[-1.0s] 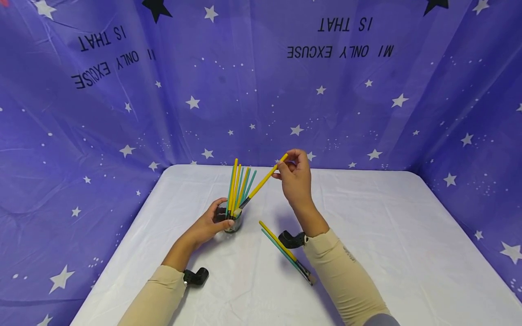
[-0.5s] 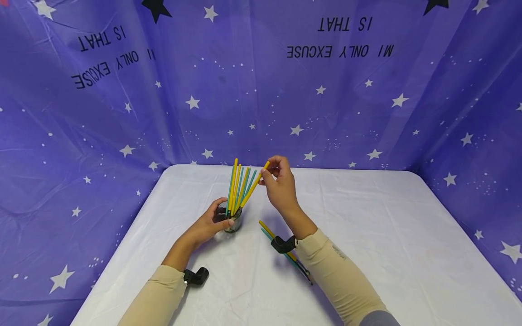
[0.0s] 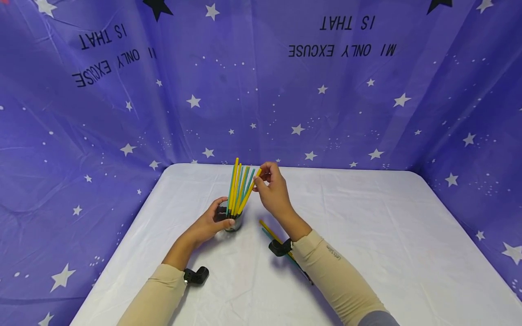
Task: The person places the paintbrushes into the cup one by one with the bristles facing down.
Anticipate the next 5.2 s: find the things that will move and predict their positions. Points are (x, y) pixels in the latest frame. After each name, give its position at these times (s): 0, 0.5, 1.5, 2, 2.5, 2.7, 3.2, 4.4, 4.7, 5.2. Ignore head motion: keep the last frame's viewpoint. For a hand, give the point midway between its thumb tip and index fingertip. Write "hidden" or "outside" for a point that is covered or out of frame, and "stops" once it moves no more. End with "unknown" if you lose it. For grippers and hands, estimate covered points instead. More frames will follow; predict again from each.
yellow paintbrush: (288, 252) (288, 252) (288, 252) (288, 252) (286, 249) (286, 248) (287, 243) (274, 224) (269, 217) (264, 194)
right hand: (256, 174) (257, 177) (259, 215) (262, 226) (263, 226) (264, 226) (265, 217) (269, 187) (271, 178) (280, 163)

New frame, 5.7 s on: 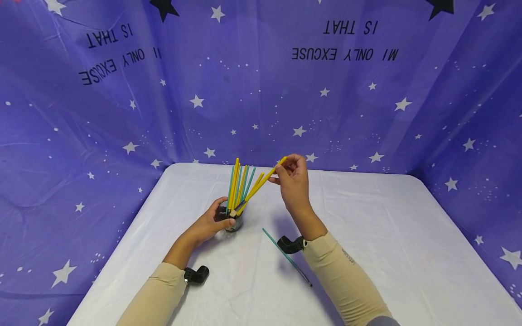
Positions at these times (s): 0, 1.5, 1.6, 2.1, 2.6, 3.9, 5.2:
yellow paintbrush: (259, 187) (245, 196) stops
thin teal paintbrush: (288, 257) (288, 257) (288, 257) (288, 257) (285, 252) (287, 250) (277, 229)
right hand: (280, 162) (255, 204) (255, 210) (262, 228) (264, 233) (263, 223) (271, 193)

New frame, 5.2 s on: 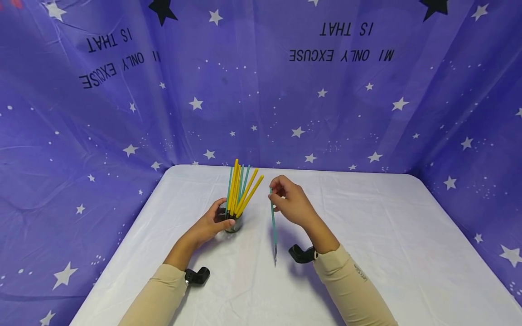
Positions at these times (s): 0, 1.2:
thin teal paintbrush: (273, 226) (261, 196)
right hand: (270, 193) (285, 168)

